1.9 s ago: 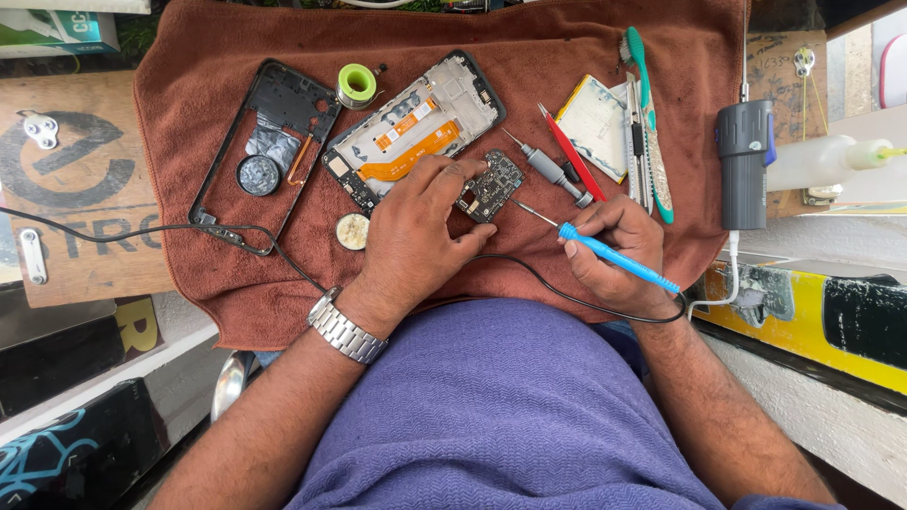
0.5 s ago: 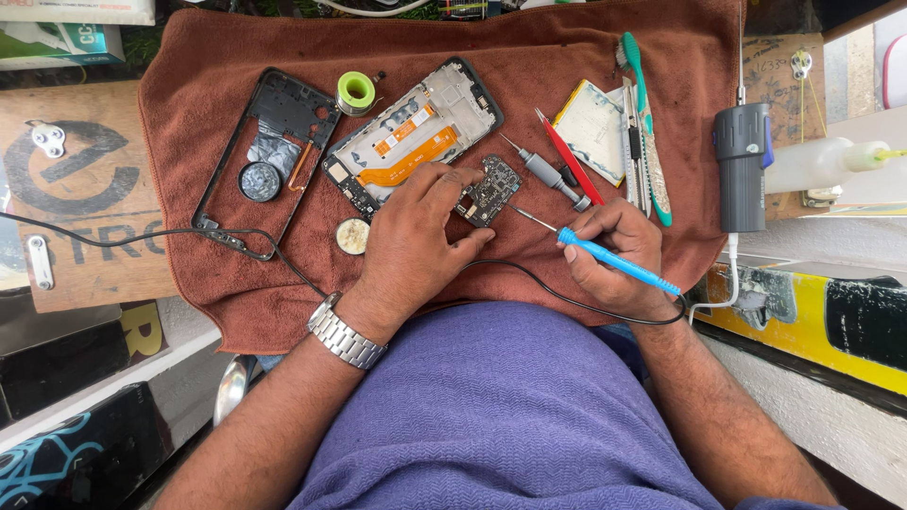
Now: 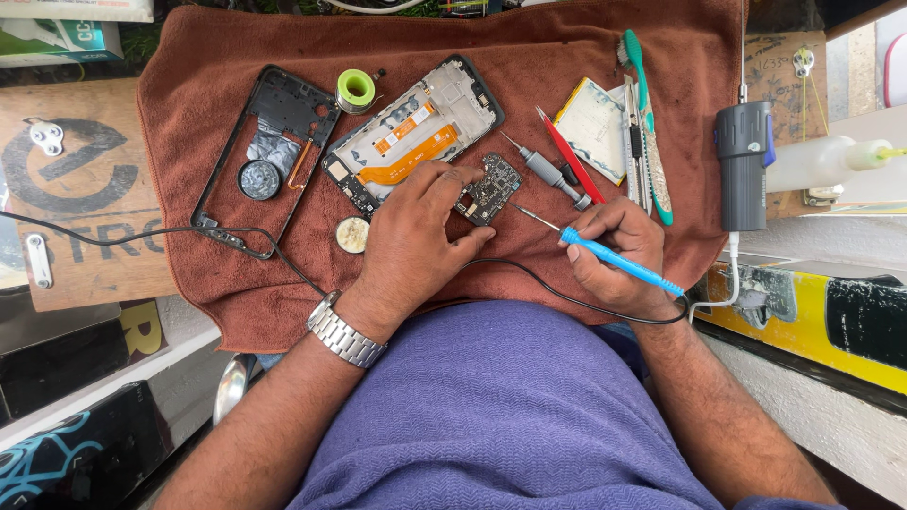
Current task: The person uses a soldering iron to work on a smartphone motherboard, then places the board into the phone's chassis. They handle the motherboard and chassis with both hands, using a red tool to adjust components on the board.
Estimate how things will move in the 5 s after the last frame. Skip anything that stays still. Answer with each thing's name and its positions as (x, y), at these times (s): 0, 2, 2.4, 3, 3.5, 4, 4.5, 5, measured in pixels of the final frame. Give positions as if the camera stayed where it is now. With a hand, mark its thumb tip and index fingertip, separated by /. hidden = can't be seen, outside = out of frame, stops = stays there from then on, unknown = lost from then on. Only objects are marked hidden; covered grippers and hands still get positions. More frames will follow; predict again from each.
blue soldering iron: (607, 255) (627, 228) (632, 238) (614, 239) (611, 239) (618, 234) (635, 224) (633, 225)
right hand: (571, 245)/(585, 237) (596, 221)/(610, 210) (599, 231)/(613, 220) (580, 232)/(595, 223) (577, 233)/(588, 224) (584, 229)/(599, 219) (606, 218)/(618, 203) (604, 220)/(615, 204)

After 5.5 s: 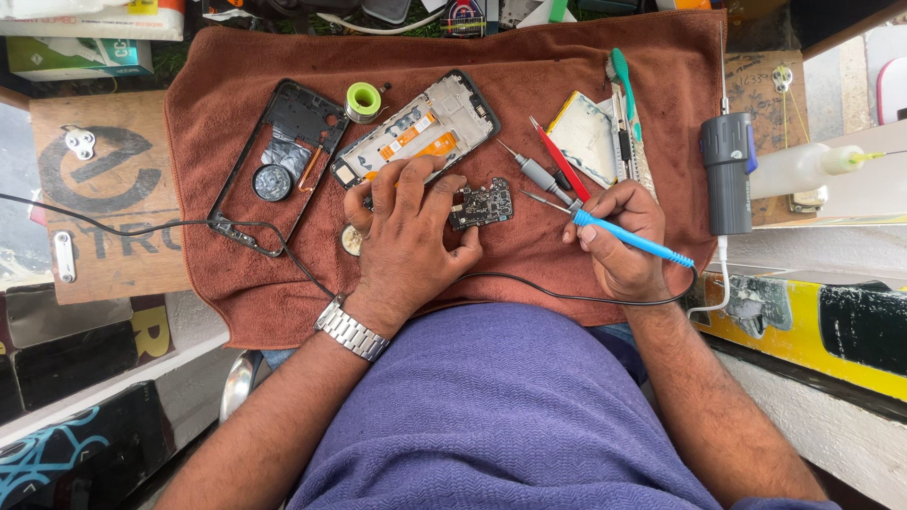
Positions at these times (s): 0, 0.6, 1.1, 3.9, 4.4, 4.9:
smartphone motherboard: (480, 204) (470, 190) (468, 195) (457, 198) (457, 198) (483, 208)
left hand: (470, 233)/(455, 181) (466, 208)/(444, 188) (477, 230)/(449, 183) (467, 306)/(464, 282) (420, 208)/(397, 169) (431, 211)/(397, 164)
right hand: (587, 227)/(599, 212) (600, 219)/(610, 206) (599, 221)/(609, 208) outside (560, 169)/(568, 147) (473, 251)/(508, 177)

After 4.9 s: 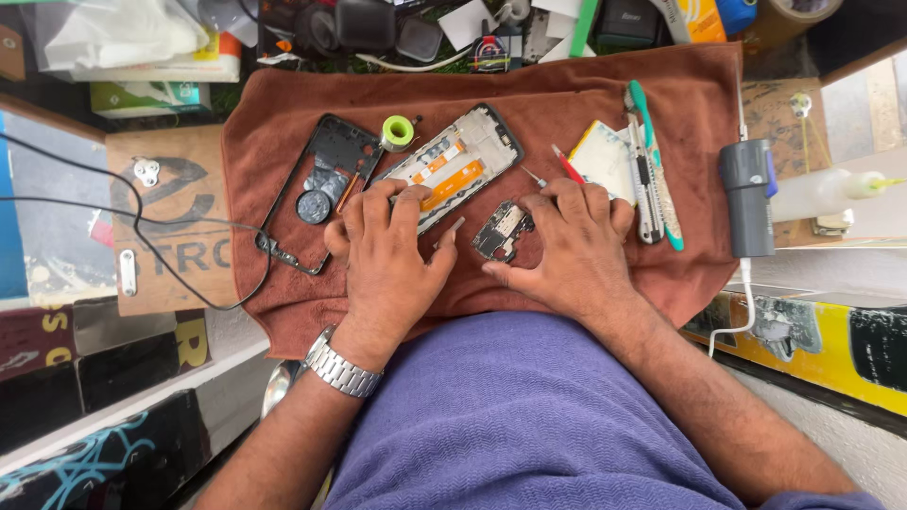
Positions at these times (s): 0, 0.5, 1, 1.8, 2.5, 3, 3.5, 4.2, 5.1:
smartphone motherboard: (502, 231) (516, 223) (514, 235) (558, 232) (556, 232) (593, 179) (507, 196) (501, 205) (493, 209)
phone chassis with orange flex cable: (445, 167) (446, 170) (448, 172) (459, 166) (470, 236) (485, 244) (490, 249) stops
left hand: (453, 233)/(422, 190) (433, 230)/(393, 175) (430, 239)/(390, 165) (412, 204)/(414, 177) (472, 265)/(464, 212) (494, 303)/(470, 202) (502, 311)/(478, 208) stops
right hand: (492, 272)/(526, 202) (515, 264)/(529, 190) (515, 260)/(525, 211) (561, 253)/(569, 201) (577, 242)/(574, 214) (623, 197)/(635, 176) (551, 212)/(554, 197) (546, 215)/(542, 200) (516, 247)/(527, 206)

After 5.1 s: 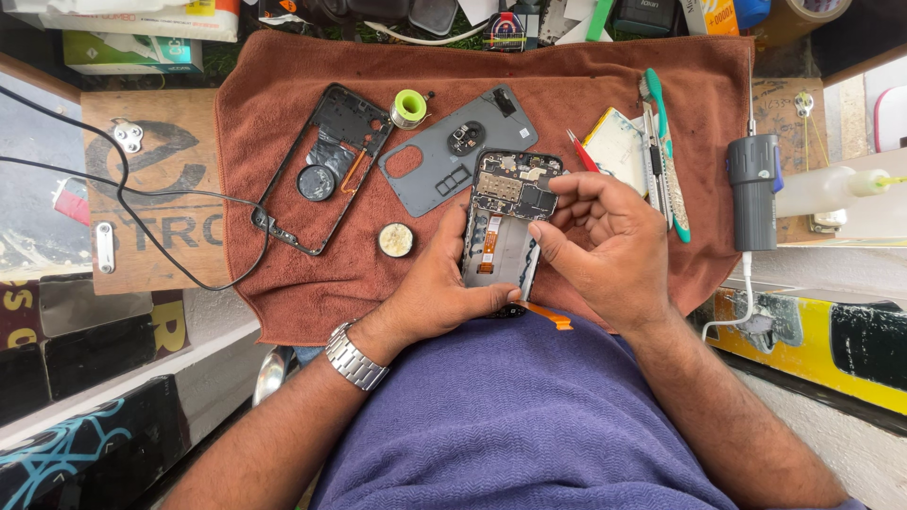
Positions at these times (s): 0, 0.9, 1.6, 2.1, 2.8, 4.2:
smartphone motherboard: (516, 187) (499, 201) (555, 175) (554, 138) (547, 155) (583, 128)
phone chassis with orange flex cable: (506, 232) (507, 234) (485, 240) (498, 239) stops
left hand: (515, 295)/(492, 183) (519, 293)/(502, 207) (477, 231)/(492, 205) (497, 243)/(499, 200) stops
right hand: (536, 228)/(551, 186) (533, 229)/(548, 217) (604, 197)/(621, 175) (528, 208)/(557, 151) (550, 208)/(565, 163) (542, 201)/(573, 148)

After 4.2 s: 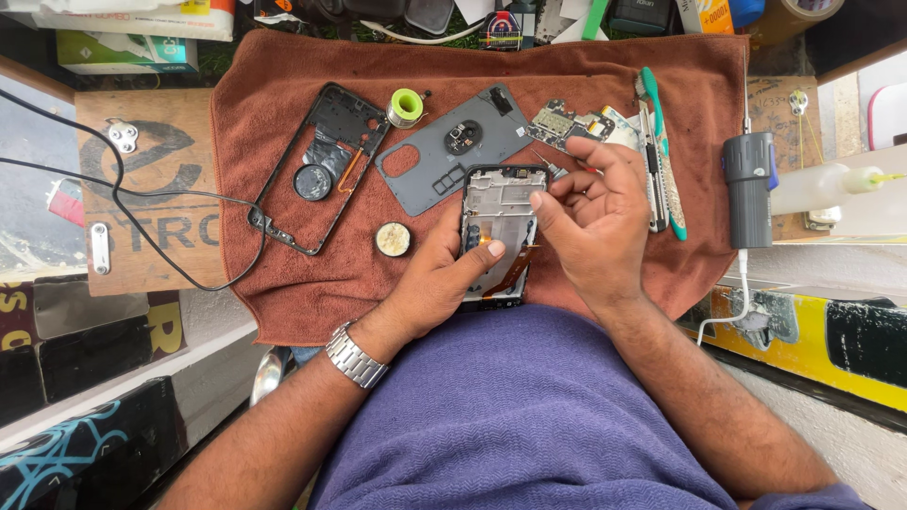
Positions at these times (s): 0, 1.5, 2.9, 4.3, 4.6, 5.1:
smartphone motherboard: (578, 127) (600, 136) (508, 189) (547, 211) (555, 167) (492, 181)
left hand: (499, 245)/(499, 196) (497, 244)/(497, 191) (499, 245)/(495, 190) (483, 235)/(489, 194) stops
right hand: (538, 200)/(568, 147) (613, 182)/(609, 168) (535, 223)/(550, 198) (558, 238)/(571, 193) (565, 214)/(598, 171) (524, 215)/(535, 167)

